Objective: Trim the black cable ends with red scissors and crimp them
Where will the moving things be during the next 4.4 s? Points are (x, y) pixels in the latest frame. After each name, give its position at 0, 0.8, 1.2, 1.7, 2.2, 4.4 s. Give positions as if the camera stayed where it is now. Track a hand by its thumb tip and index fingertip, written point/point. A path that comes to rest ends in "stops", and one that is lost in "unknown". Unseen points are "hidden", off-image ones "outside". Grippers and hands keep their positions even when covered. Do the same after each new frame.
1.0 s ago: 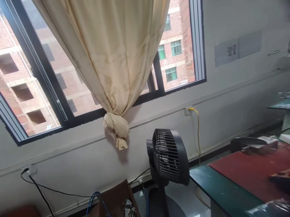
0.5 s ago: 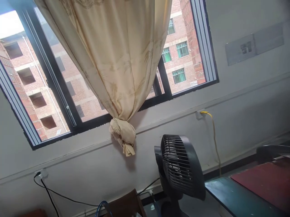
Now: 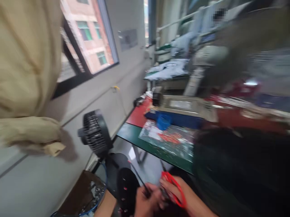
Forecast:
red-handled scissors: (173, 187) (177, 201) (179, 201) (175, 185) (169, 185) (166, 192)
small bunch of black cables: (150, 192) (158, 194) (159, 193) (158, 192) (160, 192) (152, 187)
left hand: (156, 189)/(160, 193) (159, 181)/(159, 183) (161, 181)/(160, 183) (159, 184)/(157, 181) (158, 183)/(159, 183) (155, 181)/(152, 177)
right hand: (161, 180)/(163, 190) (168, 201)/(183, 210) (168, 199)/(186, 212) (163, 179)/(171, 194) (159, 181)/(166, 193) (158, 186)/(164, 195)

